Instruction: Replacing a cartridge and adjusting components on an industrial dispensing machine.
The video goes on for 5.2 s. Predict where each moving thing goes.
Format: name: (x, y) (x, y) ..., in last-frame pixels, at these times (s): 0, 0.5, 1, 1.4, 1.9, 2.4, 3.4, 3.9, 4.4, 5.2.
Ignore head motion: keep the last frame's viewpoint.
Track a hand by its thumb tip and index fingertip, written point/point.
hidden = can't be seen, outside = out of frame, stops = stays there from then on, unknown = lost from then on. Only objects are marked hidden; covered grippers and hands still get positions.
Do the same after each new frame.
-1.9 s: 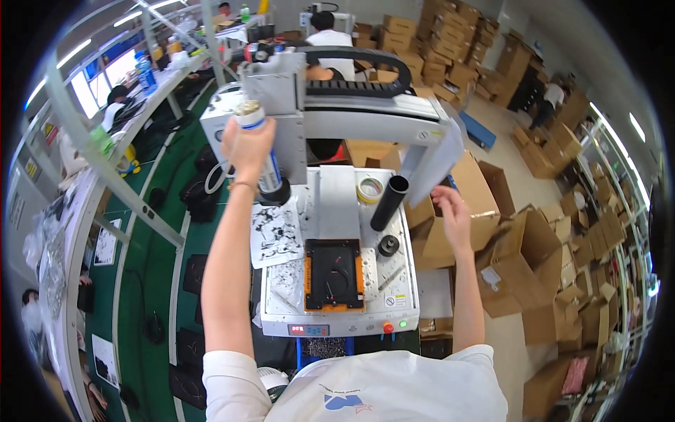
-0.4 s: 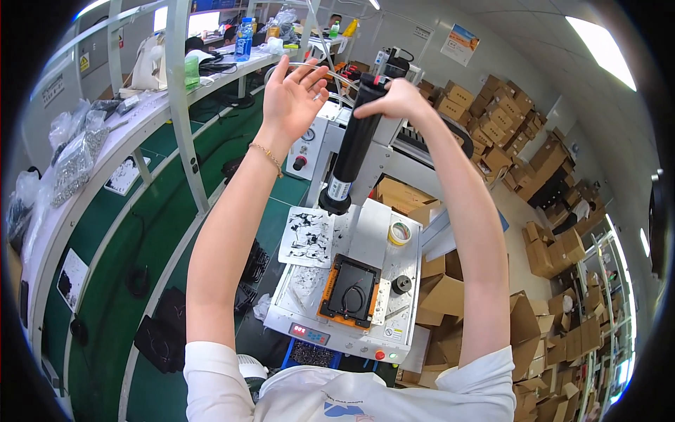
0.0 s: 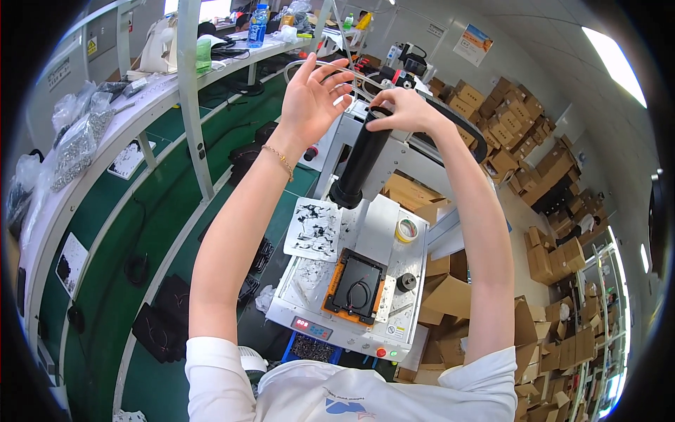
clear air hose: (299, 64) (310, 102) (308, 61) (304, 61) (308, 66) (313, 70) (308, 77) (304, 78) (347, 138) (335, 120)
left hand: (313, 56)/(348, 61) (350, 110)/(357, 94) (348, 67)/(364, 59) (344, 64)/(364, 61) (345, 66)/(367, 64) (350, 69)/(373, 67) (353, 83)/(372, 70) (351, 85)/(369, 72) (388, 163)/(358, 139) (376, 133)/(361, 102)
right hand: (370, 125)/(375, 106) (366, 121)/(393, 120) (362, 114)/(395, 114) (363, 111)/(396, 120) (366, 118)/(395, 120) (374, 123)/(397, 119) (369, 110)/(393, 121) (363, 118)/(379, 103) (374, 129)/(395, 120) (366, 128)/(374, 111)

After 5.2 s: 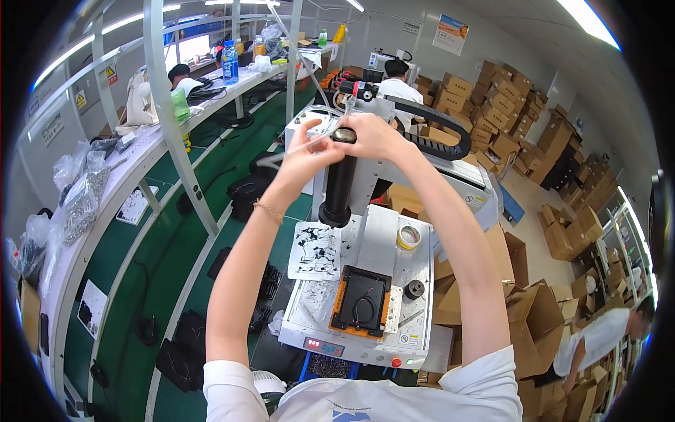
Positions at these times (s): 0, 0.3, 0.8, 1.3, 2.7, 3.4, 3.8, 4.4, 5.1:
black cylindrical cartridge sleeve: (340, 177) (339, 180) (342, 180) (339, 171) (337, 173) (343, 177) (346, 179) (338, 183) (329, 193)
clear air hose: (295, 148) (278, 124) (319, 143) (331, 162) (331, 162) (331, 162) (336, 171) (318, 179) (320, 184)
left hand: (340, 151)/(323, 122) (328, 118)/(327, 97) (338, 159)/(326, 132) (352, 180)/(323, 172) (342, 189)/(331, 173) (340, 195)/(328, 151) (334, 204)/(309, 166) (314, 196)/(307, 180) (317, 195)/(318, 194)
right hand: (333, 147)/(340, 127) (323, 141)/(333, 127) (329, 138)/(333, 122) (323, 145)/(333, 117) (319, 148)/(324, 126) (317, 138)/(330, 125) (319, 153)/(321, 125) (319, 144)/(328, 121) (318, 135)/(341, 117)

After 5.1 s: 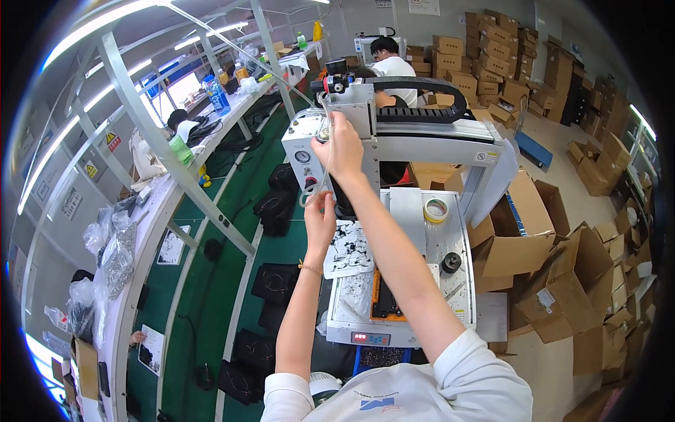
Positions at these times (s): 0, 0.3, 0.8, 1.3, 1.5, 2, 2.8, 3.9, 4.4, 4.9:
black cylindrical cartridge sleeve: (340, 190) (346, 176) (344, 175) (347, 176) (344, 179) (345, 177) (347, 167) (343, 171) (342, 178) (339, 164)
clear air hose: (320, 186) (328, 172) stops
left hand: (329, 194)/(331, 193) (331, 204)/(334, 205) (335, 220)/(340, 222) (340, 229)/(346, 231) (342, 231)/(348, 234) (344, 232)/(350, 235) (363, 170)/(334, 167) (360, 167)/(335, 155) (362, 172)/(340, 151) (354, 156)/(330, 150)
right hand: (313, 139)/(329, 115) (318, 151)/(315, 122) (316, 147)/(313, 122) (319, 144)/(322, 119) (311, 146)/(311, 124) (315, 148)/(311, 124) (315, 148)/(310, 120) (318, 146)/(312, 111) (319, 140)/(323, 111) (318, 147)/(309, 124)

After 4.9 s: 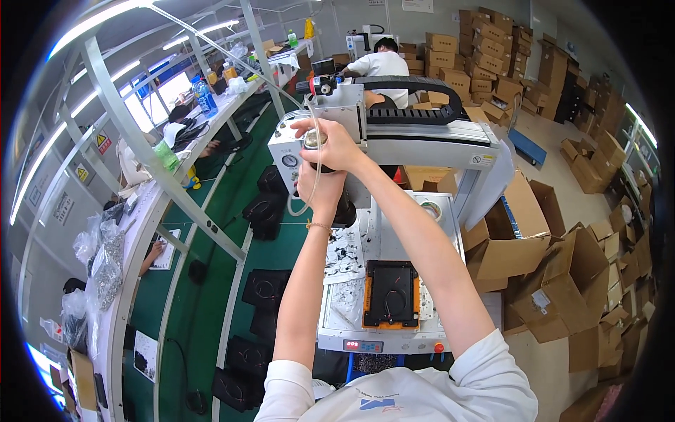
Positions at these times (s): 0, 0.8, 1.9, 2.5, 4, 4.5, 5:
black cylindrical cartridge sleeve: (326, 170) (332, 202) (330, 177) (334, 170) stops
left hand: (342, 161)/(317, 155) (338, 158)/(327, 149) (343, 163)/(327, 153) (347, 166)/(326, 158) (349, 167)/(318, 163) (345, 165)/(327, 165) (346, 163)/(325, 160)
right hand: (303, 153)/(294, 128) (302, 148)/(304, 112) (305, 147)/(300, 119) (304, 152)/(299, 118) (316, 151)/(320, 121) (304, 149)/(307, 117) (303, 149)/(301, 116)

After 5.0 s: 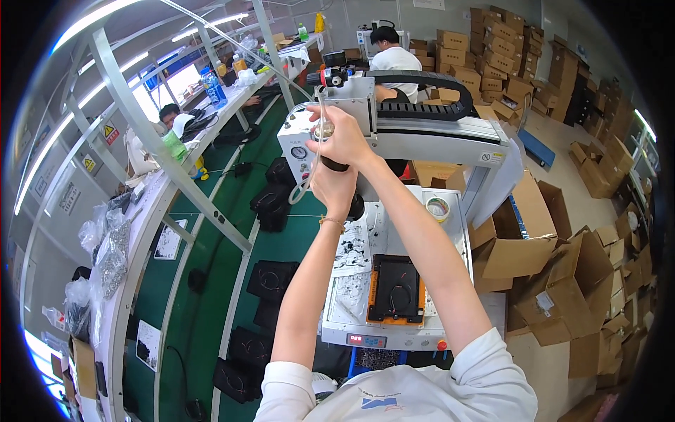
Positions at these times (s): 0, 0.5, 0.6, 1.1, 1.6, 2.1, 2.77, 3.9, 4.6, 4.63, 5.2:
black cylindrical cartridge sleeve: (335, 165) (342, 200) (348, 199) (340, 180) (335, 173) stops
black round screw cap: (454, 264) (454, 264) (454, 264) (454, 264) (448, 236) (317, 122) (317, 134) (309, 133) (306, 132) (307, 129) (311, 127)
clear air hose: (310, 177) (310, 177) (310, 177) (310, 177) (299, 164) (204, 169) (195, 178) (183, 165) (189, 162) stops
left hand: (350, 157)/(329, 154) (345, 158)/(331, 149) (344, 158)/(333, 153) (341, 136)/(320, 136) (329, 150)/(300, 136) (268, 116)/(283, 102) (264, 107)/(281, 99) (243, 95)/(266, 85) (251, 91)/(279, 78) stops
right hand: (307, 143)/(305, 109) (304, 139)/(310, 103) (304, 142)/(314, 104) (454, 252)/(458, 236) (447, 237)/(451, 225) (323, 130)/(337, 106) (329, 134)/(342, 106) (312, 135)/(336, 107) (306, 131)/(307, 109) (306, 127)/(309, 106) (309, 127)/(310, 103)

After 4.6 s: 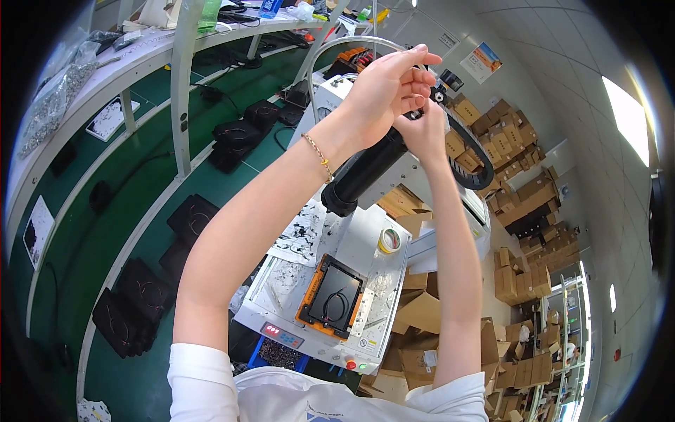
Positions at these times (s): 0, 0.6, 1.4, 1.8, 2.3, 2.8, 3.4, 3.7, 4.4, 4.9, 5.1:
clear air hose: (346, 39) (343, 42) (341, 42) (338, 43) (338, 46) (339, 50) (334, 31) (331, 28) (327, 31) stops
left hand: (417, 48)/(439, 63) (415, 50)/(439, 65) (416, 50)/(440, 66) (412, 49)/(436, 66) (408, 52)/(434, 68) (410, 54)/(435, 72) (387, 32)/(419, 50) (375, 31)/(410, 48) (375, 30)/(411, 47) (378, 32)/(414, 48) (388, 40)/(416, 55)
right hand: (387, 109)/(399, 94) (386, 111)/(403, 93) (391, 108)/(410, 98) (391, 113)/(425, 101) (389, 119)/(431, 100) (394, 126)/(442, 90) (394, 121)/(428, 79) (406, 131)/(412, 107) (418, 142)/(395, 111) (410, 139)/(392, 111) (394, 125)/(403, 106)

